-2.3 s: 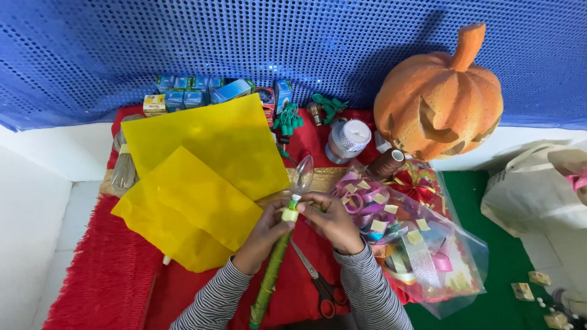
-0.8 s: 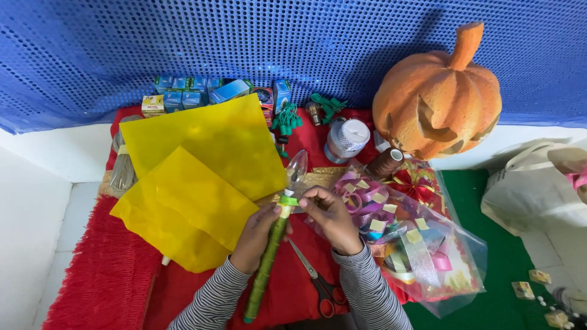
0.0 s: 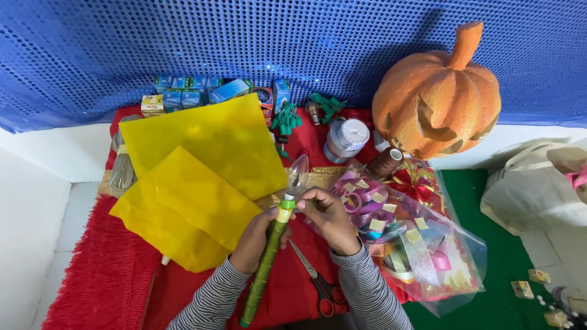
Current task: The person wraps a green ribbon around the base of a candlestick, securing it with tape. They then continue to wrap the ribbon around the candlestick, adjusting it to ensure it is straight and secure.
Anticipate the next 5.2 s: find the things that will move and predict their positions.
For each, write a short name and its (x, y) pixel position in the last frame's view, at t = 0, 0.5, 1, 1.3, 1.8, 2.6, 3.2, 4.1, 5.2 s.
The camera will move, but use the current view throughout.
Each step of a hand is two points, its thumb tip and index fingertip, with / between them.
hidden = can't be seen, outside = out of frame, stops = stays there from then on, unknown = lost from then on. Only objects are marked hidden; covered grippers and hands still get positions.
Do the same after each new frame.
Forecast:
left hand: (274, 206)/(296, 220) (273, 208)/(291, 227) (287, 220)/(292, 228) (295, 223)/(300, 199) (287, 213)/(295, 208) (270, 201)/(294, 216) (269, 202)/(291, 218) (286, 212)/(286, 207) (287, 213)/(288, 209)

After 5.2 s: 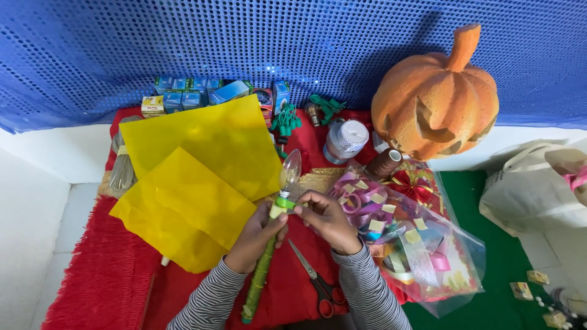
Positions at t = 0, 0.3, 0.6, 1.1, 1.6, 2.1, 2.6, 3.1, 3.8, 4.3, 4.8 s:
green ribbon-wrapped candlestick with clear bulb: (271, 239) (274, 239) (273, 240) (270, 243) (270, 247) (270, 250) (268, 248) (269, 248) (267, 248) stops
left hand: (287, 214)/(288, 210) (283, 210)/(291, 211) (279, 204)/(288, 232) (275, 202)/(282, 242) (287, 211)/(289, 239) (282, 205)/(289, 225) (281, 207)/(289, 221) (281, 208)/(289, 223) (280, 209)/(290, 223) (276, 208)/(283, 225) (264, 200)/(281, 229)
right hand: (295, 207)/(295, 211) (295, 207)/(294, 211) (294, 207)/(294, 211) (294, 209)/(293, 214) (289, 212)/(290, 217) (288, 213)/(289, 213) (297, 205)/(293, 206) (296, 205)/(296, 206) (289, 204)/(289, 206) (279, 211)/(280, 211) (279, 212)/(279, 213)

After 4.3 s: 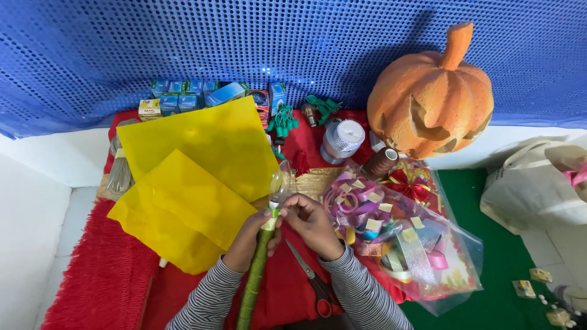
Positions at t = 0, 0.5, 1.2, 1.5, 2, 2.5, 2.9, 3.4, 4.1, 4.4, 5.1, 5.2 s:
green ribbon-wrapped candlestick with clear bulb: (261, 248) (260, 251) (260, 251) (261, 253) (271, 255) stops
left hand: (272, 208)/(280, 225) (260, 201)/(278, 229) (264, 202)/(277, 231) (267, 206)/(277, 234) (271, 209)/(294, 243) (285, 215)/(295, 221) (274, 213)/(281, 240) (274, 209)/(284, 233) (270, 210)/(286, 230) (270, 211)/(285, 231) (274, 211)/(286, 235) (275, 211)/(286, 235)
right hand: (275, 211)/(276, 212) (274, 212)/(274, 213) (272, 215)/(273, 214) (274, 217)/(270, 208) (279, 221)/(278, 219) (280, 212)/(290, 216) (278, 214)/(279, 216) (280, 215)/(280, 215) (280, 212)/(278, 213) stops

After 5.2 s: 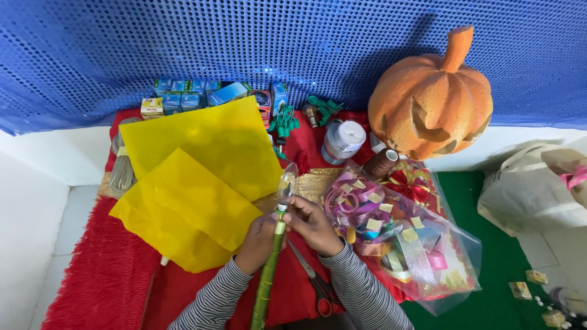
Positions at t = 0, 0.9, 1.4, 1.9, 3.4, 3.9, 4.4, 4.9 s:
green ribbon-wrapped candlestick with clear bulb: (273, 250) (273, 252) (274, 253) (276, 251) (290, 254) (297, 263) stops
left hand: (276, 210)/(287, 234) (270, 210)/(289, 235) (276, 217)/(289, 237) (278, 219)/(292, 231) (302, 227)/(313, 228) (312, 236)/(324, 236) (313, 235)/(322, 240) (309, 232)/(320, 245)
right hand: (282, 217)/(279, 209) (283, 214)/(275, 211) (282, 216)/(274, 214) (285, 210)/(281, 214) (326, 183)/(320, 161) (340, 177)/(329, 189) (337, 175)/(329, 193) (329, 177)/(322, 191)

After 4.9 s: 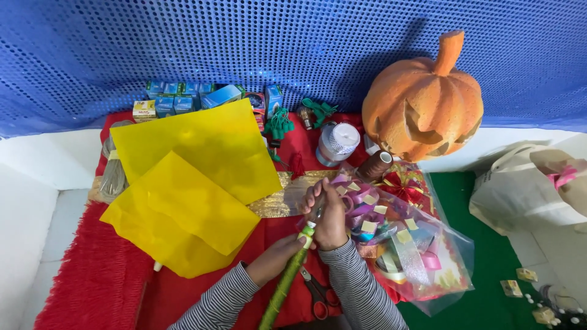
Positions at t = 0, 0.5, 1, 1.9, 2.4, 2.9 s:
green ribbon-wrapped candlestick with clear bulb: (294, 263) (287, 264) (284, 263) (275, 261) stops
left hand: (305, 236)/(316, 248) (294, 233)/(306, 259) (289, 230)/(298, 256) (287, 224)/(291, 252) (282, 226)/(289, 252) (280, 220)/(300, 249)
right hand: (325, 179)/(318, 194) (314, 186)/(300, 199) (317, 195)/(301, 180) (305, 206)/(302, 178) (302, 206)/(299, 181) (306, 202)/(297, 175)

